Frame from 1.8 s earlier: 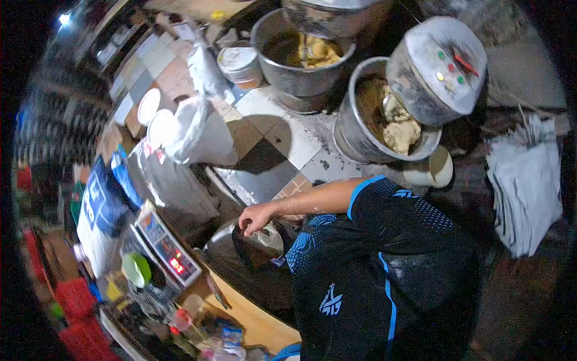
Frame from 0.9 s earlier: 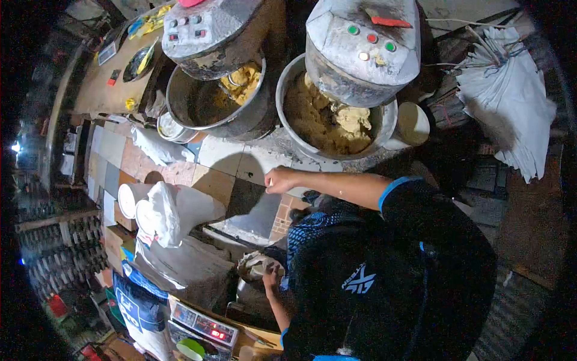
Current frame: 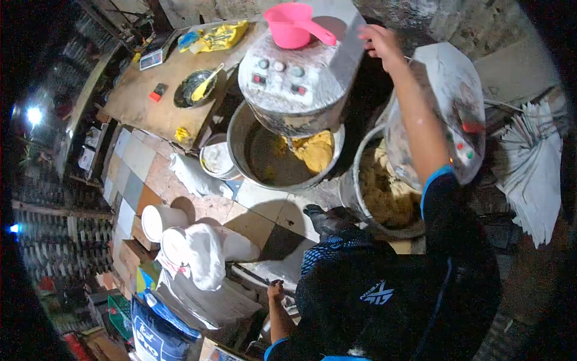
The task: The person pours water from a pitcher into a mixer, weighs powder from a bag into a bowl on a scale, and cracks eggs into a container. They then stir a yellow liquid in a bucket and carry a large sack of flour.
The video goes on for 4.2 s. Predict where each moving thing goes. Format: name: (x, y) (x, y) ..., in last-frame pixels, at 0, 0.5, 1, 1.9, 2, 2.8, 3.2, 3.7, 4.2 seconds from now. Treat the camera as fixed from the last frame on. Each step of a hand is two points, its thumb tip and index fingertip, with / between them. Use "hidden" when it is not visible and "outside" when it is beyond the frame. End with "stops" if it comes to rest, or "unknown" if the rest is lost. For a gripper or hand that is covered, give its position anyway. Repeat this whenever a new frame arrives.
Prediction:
pink plastic water dipper: (290, 25) (295, 38) (369, 163) (392, 217) (390, 219) (397, 221) (395, 222) stops
left hand: (280, 278)/(279, 277) (270, 273)/(271, 271) (282, 280)/(281, 279) (316, 263)/(311, 259) stops
right hand: (360, 29)/(357, 32) (311, 24)/(321, 42) (404, 184)/(399, 198) (409, 235)/(405, 232) (406, 237)/(404, 231) (416, 228)/(407, 235) stops

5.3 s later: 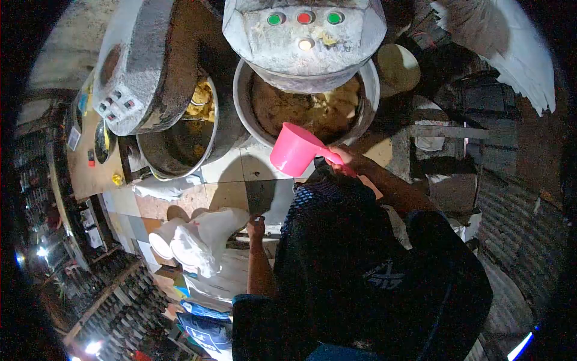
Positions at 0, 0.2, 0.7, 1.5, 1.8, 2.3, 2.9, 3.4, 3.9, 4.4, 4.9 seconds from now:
pink plastic water dipper: (297, 150) (295, 147) (293, 141) (260, 125) (104, 69) (104, 46) (80, 102) stops
left hand: (263, 217)/(259, 214) (262, 216)/(258, 214) (260, 222)/(257, 220) (259, 237)/(258, 237) (241, 248)/(241, 248) (278, 269)/(284, 269) (286, 281)/(289, 277) (339, 290)/(339, 287) (330, 321)/(332, 320) outside outside
right hand: (327, 143)/(326, 156) (329, 141)/(326, 154) (329, 142)/(325, 159) (285, 140)/(285, 157) (119, 69)/(127, 75) (101, 36)/(111, 37) (114, 265)/(108, 268) (270, 324)/(269, 328) (252, 317)/(250, 323) stops

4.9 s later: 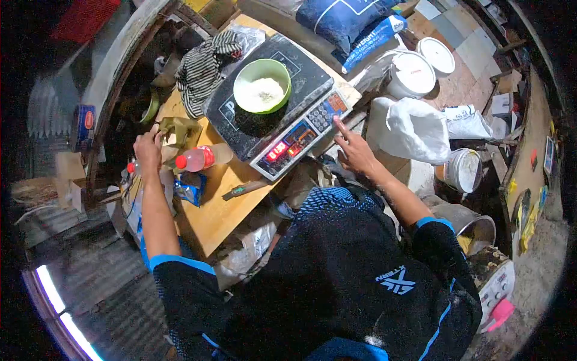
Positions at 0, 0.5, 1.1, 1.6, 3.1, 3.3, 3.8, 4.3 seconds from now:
open gold foil powder bag: (178, 134) (132, 141) (263, 162) (300, 56) (283, 53) (279, 53) (278, 49) (283, 48)
left hand: (160, 133)/(156, 129) (107, 149)/(103, 144) (196, 182)/(180, 172) (210, 211)/(202, 209) (238, 226)/(216, 224) stops
right hand: (345, 153)/(339, 137) (329, 151)/(328, 136) (307, 140)/(252, 141) (346, 61)/(308, 42) (317, 39)/(294, 21) (313, 41)/(291, 23) (314, 41)/(289, 17) (317, 36)/(294, 25)

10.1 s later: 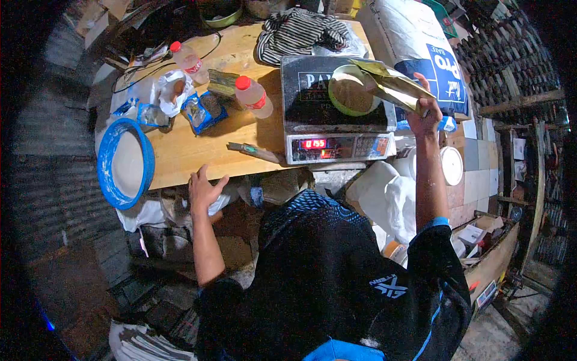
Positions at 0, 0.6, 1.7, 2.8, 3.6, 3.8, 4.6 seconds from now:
open gold foil powder bag: (394, 87) (395, 87) (393, 88) (395, 89) (422, 69) (400, 55) (277, 1)
right hand: (426, 100)/(414, 73) (429, 98)/(415, 76) (427, 96)/(413, 73) (429, 98)/(415, 73) (441, 91)/(415, 71) (418, 73)/(375, 58) (428, 71)/(406, 62)

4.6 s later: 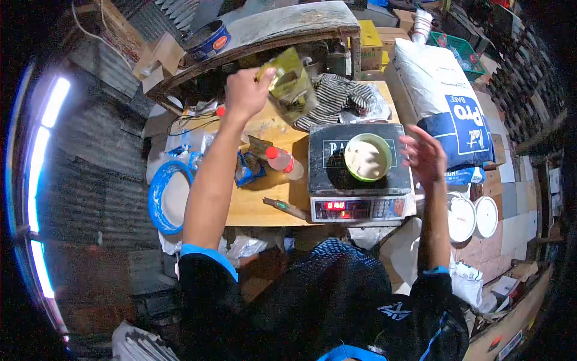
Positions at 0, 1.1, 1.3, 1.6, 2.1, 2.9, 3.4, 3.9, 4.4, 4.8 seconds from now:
green plastic bowl: (368, 157) (372, 157) (363, 163) (280, 205) (259, 189) (241, 197) stops
open gold foil powder bag: (290, 86) (276, 124) stops
blue and clear plastic packet: (250, 168) (250, 168) (250, 168) (250, 168) (250, 168) (250, 168) (250, 168) (247, 165) (247, 160) (231, 151)
left hand: (276, 68)/(268, 73) (245, 187)/(242, 188) (234, 229)/(233, 230) (224, 267)/(225, 267) (232, 299)/(230, 299) (234, 312)/(236, 311) (238, 303)/(238, 302) (238, 302)/(239, 301) (243, 309)/(244, 306) (219, 296)/(219, 294)
right hand: (429, 133)/(409, 127) (387, 159)/(391, 154) (379, 166)/(378, 167) (293, 208)/(296, 204) (263, 194)/(270, 192) (232, 148)/(232, 143) (214, 153)/(219, 154) (239, 167)/(247, 159) (240, 164)/(248, 157) (233, 153)/(236, 148)

